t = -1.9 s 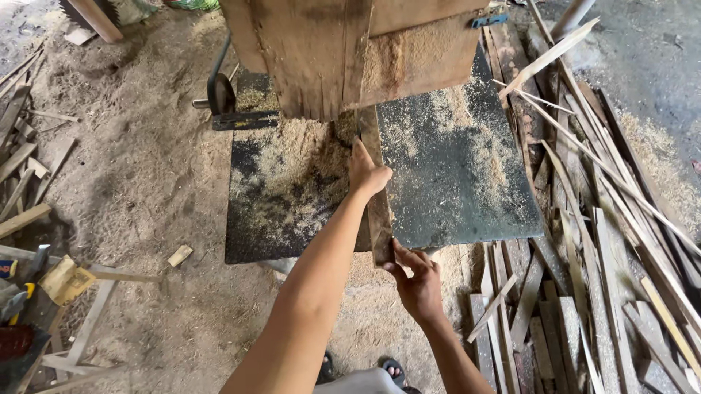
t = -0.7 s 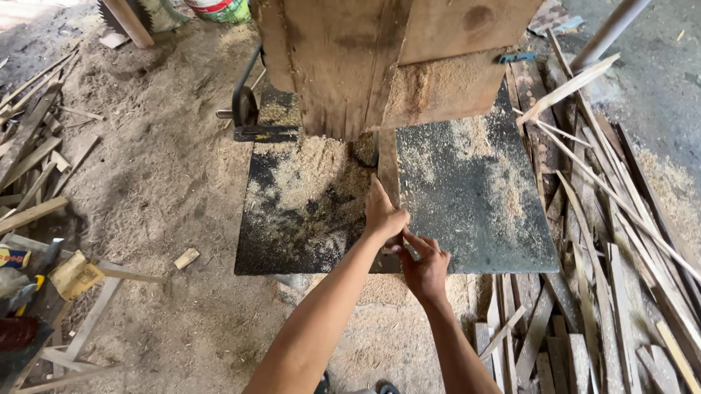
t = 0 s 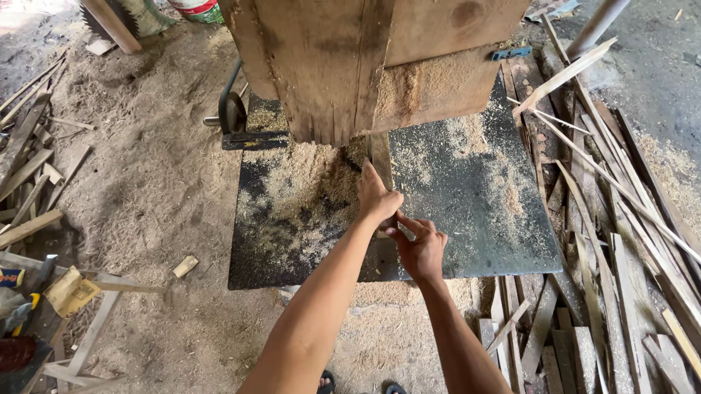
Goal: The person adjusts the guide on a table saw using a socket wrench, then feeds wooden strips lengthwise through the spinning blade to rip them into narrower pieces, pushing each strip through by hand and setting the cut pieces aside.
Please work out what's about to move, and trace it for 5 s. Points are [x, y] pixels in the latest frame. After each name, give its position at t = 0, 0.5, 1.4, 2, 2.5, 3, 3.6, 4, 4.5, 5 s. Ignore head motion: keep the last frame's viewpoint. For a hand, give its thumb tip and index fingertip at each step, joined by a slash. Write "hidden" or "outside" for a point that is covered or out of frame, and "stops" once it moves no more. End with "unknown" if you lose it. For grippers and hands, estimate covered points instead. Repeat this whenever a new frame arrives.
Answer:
wooden board: [380, 164] [379, 156] [385, 183] [446, 294] [428, 288] [399, 263] [394, 241] [395, 230] [395, 222] [395, 219]
left hand: [393, 196]/[363, 158] [390, 185]/[369, 160] [402, 224]/[372, 174] [447, 283]/[429, 238] [448, 242]/[430, 253] [416, 254]/[376, 215] [405, 232]/[376, 197] [405, 223]/[373, 190] [405, 214]/[374, 182] [403, 207]/[373, 176]
right hand: [387, 232]/[398, 216] [385, 215]/[396, 203] [394, 264]/[401, 251] [547, 356]/[502, 351] [446, 381]/[446, 340] [411, 331]/[413, 307] [406, 304]/[409, 285] [405, 296]/[406, 279] [407, 284]/[410, 269] [406, 268]/[410, 255]

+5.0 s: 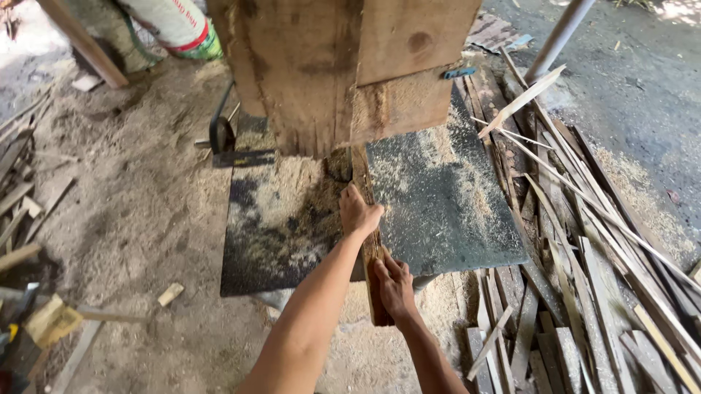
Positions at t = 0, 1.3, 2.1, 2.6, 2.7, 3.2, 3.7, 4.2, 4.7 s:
wooden board: [369, 219] [366, 202] [365, 189] [367, 193] [369, 211] [378, 288] [390, 293] [394, 281] [386, 269]
wide flat wooden plank: hidden hidden hidden hidden hidden [444, 270] [453, 239] [457, 244] [457, 244]
left hand: [375, 207]/[347, 181] [381, 197]/[337, 171] [374, 209]/[342, 174] [377, 217]/[346, 188] [390, 245]/[354, 217] [356, 277]/[388, 273] [342, 293]/[387, 279] [403, 282]/[389, 261] [410, 297]/[371, 249]
right hand: [381, 261]/[384, 252] [366, 271]/[384, 242] [366, 252]/[377, 224] [363, 253]/[373, 235] [370, 295]/[380, 266] [454, 328]/[449, 314] [446, 328]/[435, 315] outside/[413, 343] [383, 384]/[416, 321]

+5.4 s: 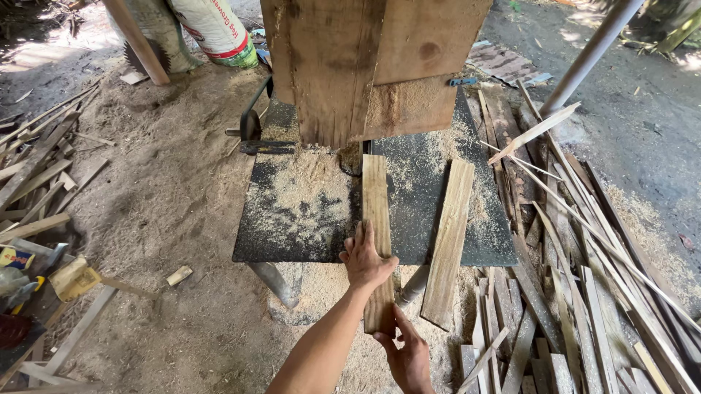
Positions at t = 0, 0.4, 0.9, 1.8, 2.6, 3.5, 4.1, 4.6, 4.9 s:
wooden board: [378, 238] [377, 232] [378, 218] [376, 192] [375, 179] [373, 168] [376, 179] [384, 246] [454, 195]
left hand: [393, 263]/[364, 221] [392, 258]/[364, 216] [391, 245]/[365, 205] [390, 206]/[367, 179] [368, 216]/[360, 194] [368, 183]/[354, 171] [369, 205]/[357, 199] [361, 273]/[358, 244] [434, 237]/[417, 232]
right hand: [376, 334]/[397, 304] [377, 328]/[397, 297] [376, 312]/[395, 285] [374, 273]/[390, 250] [376, 233]/[386, 213] [373, 199]/[384, 180] [373, 219]/[390, 203] [406, 314]/[409, 309] [499, 282]/[487, 271]

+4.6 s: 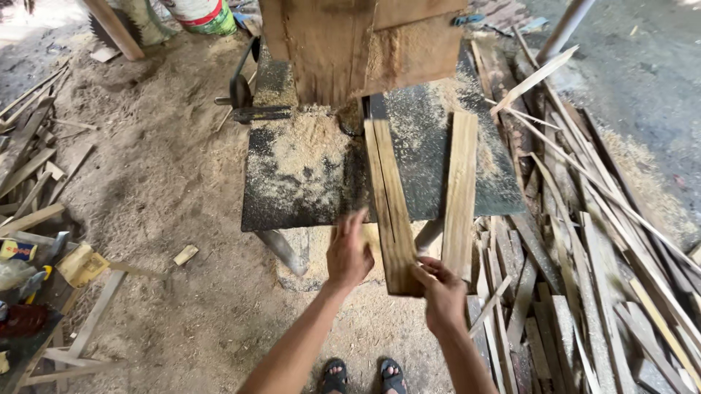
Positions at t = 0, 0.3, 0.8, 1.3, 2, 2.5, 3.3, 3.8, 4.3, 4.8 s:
wooden board: [391, 202] [463, 141] [402, 237] [388, 206] [384, 188] [382, 176] [380, 160] [386, 223] [384, 224] [377, 200]
narrow pale wooden strip: hidden hidden hidden hidden hidden hidden hidden hidden [334, 207] [322, 187]
left hand: [371, 230]/[366, 202] [445, 186]/[426, 183] [410, 203]/[393, 201] [409, 219]/[386, 184] [404, 202]/[383, 169] [400, 194]/[383, 161] [398, 171]/[380, 146] [392, 232]/[370, 209] [343, 213]/[328, 180] [388, 193]/[367, 167]
right hand: [418, 265]/[420, 260] [515, 222]/[502, 212] [414, 297]/[427, 276] [399, 258]/[407, 242] [394, 238]/[402, 225] [391, 226]/[401, 211] [388, 205]/[398, 192] [403, 274]/[407, 260] [390, 277]/[397, 262] [383, 248]/[388, 236]

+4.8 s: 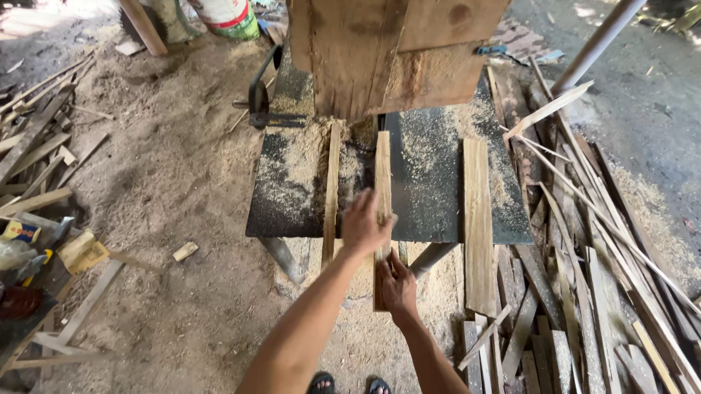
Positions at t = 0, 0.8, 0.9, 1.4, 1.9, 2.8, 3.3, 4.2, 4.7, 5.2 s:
wooden board: [383, 216] [385, 194] [385, 192] [386, 182] [384, 166] [385, 149] [385, 149] [429, 173] [400, 261] [390, 227]
left hand: [395, 210]/[377, 182] [393, 203]/[380, 170] [394, 202]/[380, 169] [394, 186]/[383, 156] [386, 206]/[385, 179] [379, 177]/[384, 164] [384, 171]/[383, 167] [442, 189]/[425, 174] [426, 223]/[388, 200] [400, 221]/[389, 188]
right hand: [385, 264]/[391, 252] [387, 246]/[393, 234] [385, 248]/[389, 238] [394, 260]/[388, 243] [397, 235]/[385, 220] [389, 191]/[387, 177] [383, 192]/[386, 171] [443, 258]/[443, 249] [405, 331]/[415, 309] [392, 283]/[401, 267]

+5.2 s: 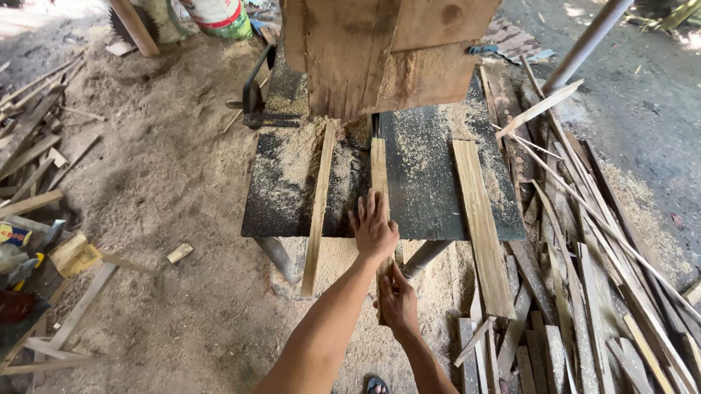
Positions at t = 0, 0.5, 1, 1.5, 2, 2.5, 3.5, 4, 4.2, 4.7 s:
wooden board: [381, 222] [380, 208] [380, 188] [379, 172] [378, 167] [381, 166] [379, 257] [387, 267] [395, 286] [451, 319]
wide flat wooden plank: [482, 223] [482, 223] [482, 223] [482, 223] [482, 223] [482, 223] [482, 223] [495, 229] [460, 205] [481, 225]
narrow pale wooden strip: [319, 204] [319, 204] [319, 204] [319, 204] [319, 204] [319, 204] [366, 259] [372, 269] [380, 288] [435, 317]
thin dark wooden strip: hidden hidden hidden hidden hidden hidden [418, 212] [436, 200] [434, 193] hidden
left hand: [391, 216]/[380, 184] [389, 207]/[378, 178] [388, 194]/[378, 165] [393, 180]/[369, 158] [380, 186]/[370, 184] [361, 195]/[347, 176] [386, 264]/[374, 248] [401, 276]/[381, 259] [409, 294]/[393, 275] [458, 357]/[439, 317]
right hand: [384, 277]/[393, 262] [380, 262]/[389, 247] [374, 251]/[392, 236] [374, 234]/[389, 220] [373, 215]/[389, 203] [372, 201]/[389, 186] [420, 265]/[423, 271] [480, 270]/[500, 253] [450, 237]/[451, 231] [454, 379]/[455, 348]

